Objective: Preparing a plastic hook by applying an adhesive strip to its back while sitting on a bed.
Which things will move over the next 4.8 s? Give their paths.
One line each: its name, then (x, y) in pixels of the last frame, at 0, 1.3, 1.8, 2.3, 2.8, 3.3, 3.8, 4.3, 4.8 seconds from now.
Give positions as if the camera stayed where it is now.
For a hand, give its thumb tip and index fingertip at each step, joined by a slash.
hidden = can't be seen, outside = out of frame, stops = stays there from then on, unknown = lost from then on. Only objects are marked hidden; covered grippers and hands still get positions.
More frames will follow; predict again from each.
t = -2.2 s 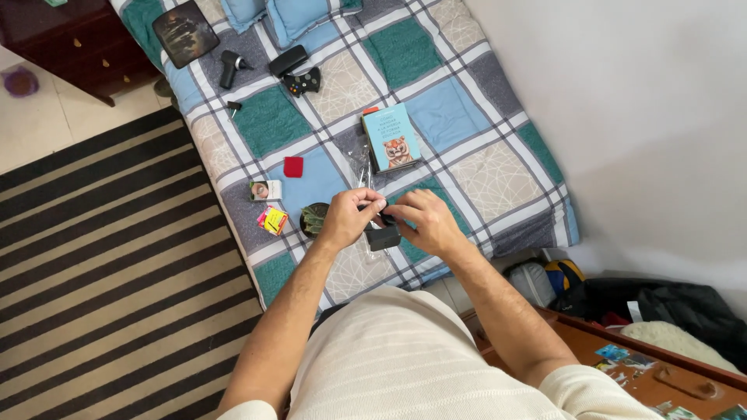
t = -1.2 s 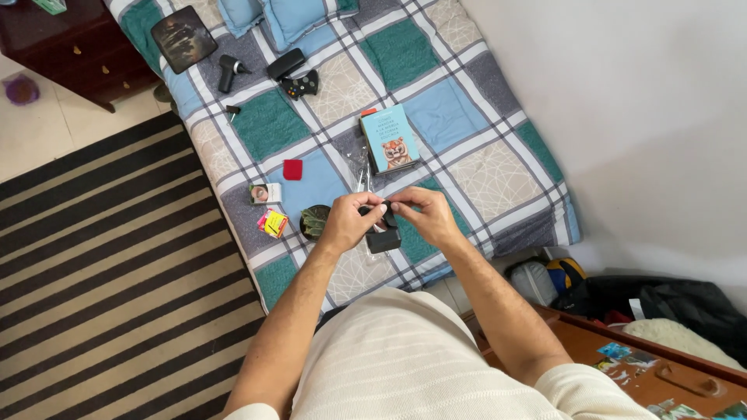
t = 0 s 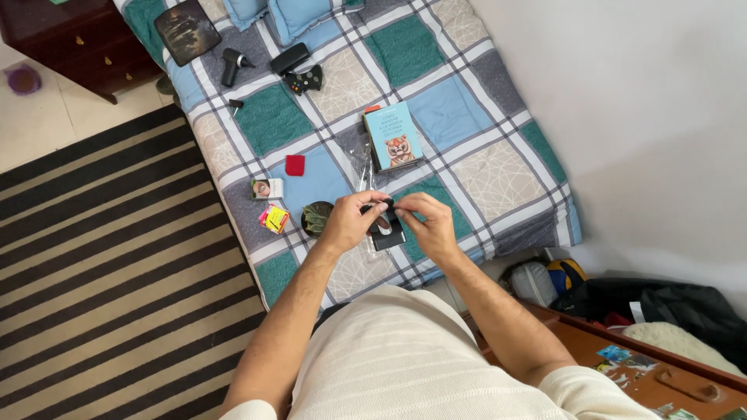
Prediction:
right hand: (395, 210)/(395, 206) (393, 217)/(392, 218) (393, 216)/(391, 216) (391, 217)/(388, 217) (395, 218)/(391, 221) stops

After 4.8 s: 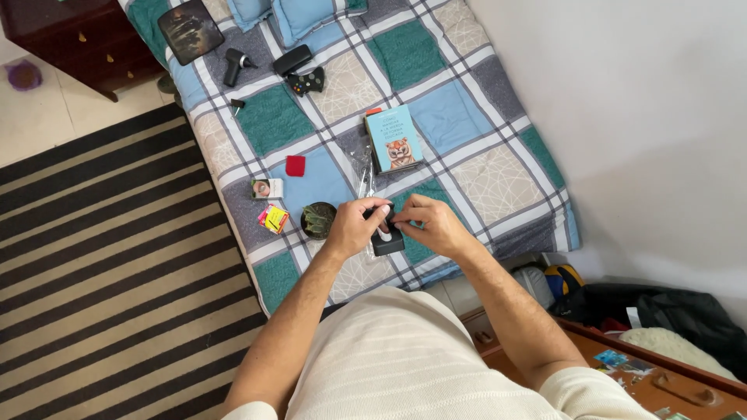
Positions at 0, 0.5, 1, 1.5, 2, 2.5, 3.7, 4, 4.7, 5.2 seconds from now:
black plastic hook: (388, 234) (389, 235) (388, 235) (391, 235) (388, 235) (389, 235) (386, 228) (383, 229) (382, 219) (383, 219)
left hand: (388, 208)/(394, 205) (389, 207)/(396, 206) (388, 207)/(394, 206) (390, 205)/(398, 201) (391, 206)/(396, 205) (393, 215)/(388, 218) (384, 205)/(385, 200) (384, 204)/(387, 199) (382, 210)/(382, 202) (381, 213)/(377, 209)
right hand: (397, 222)/(396, 220) (401, 226)/(399, 222) (402, 224)/(398, 224) (395, 219)/(398, 220) (382, 224)/(391, 225) (390, 215)/(392, 213) (391, 216)/(391, 217) (390, 217)/(394, 223) (384, 214)/(384, 209) (387, 208)/(382, 206)

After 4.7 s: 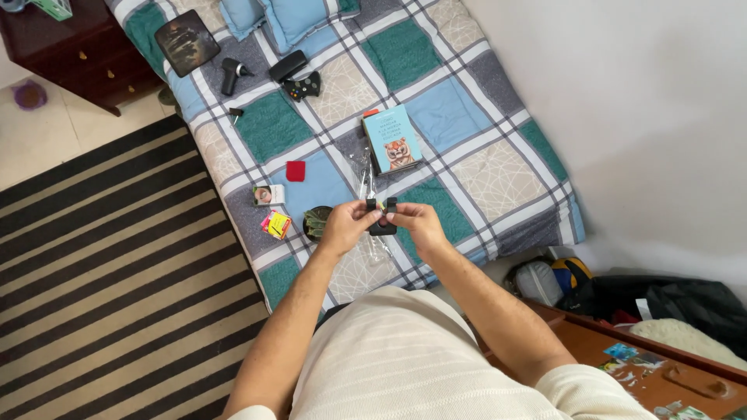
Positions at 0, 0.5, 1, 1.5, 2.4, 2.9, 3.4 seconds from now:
black plastic hook: (382, 222) (383, 221) (368, 233) (303, 270) outside outside outside
left hand: (381, 212)/(381, 204) (380, 215)/(376, 211) (367, 224)/(362, 227) (293, 260)/(295, 270) outside outside outside
right hand: (383, 216)/(383, 211) (386, 210)/(382, 208) (372, 223)/(375, 222) (301, 255)/(295, 245) (91, 408)/(92, 403) outside outside

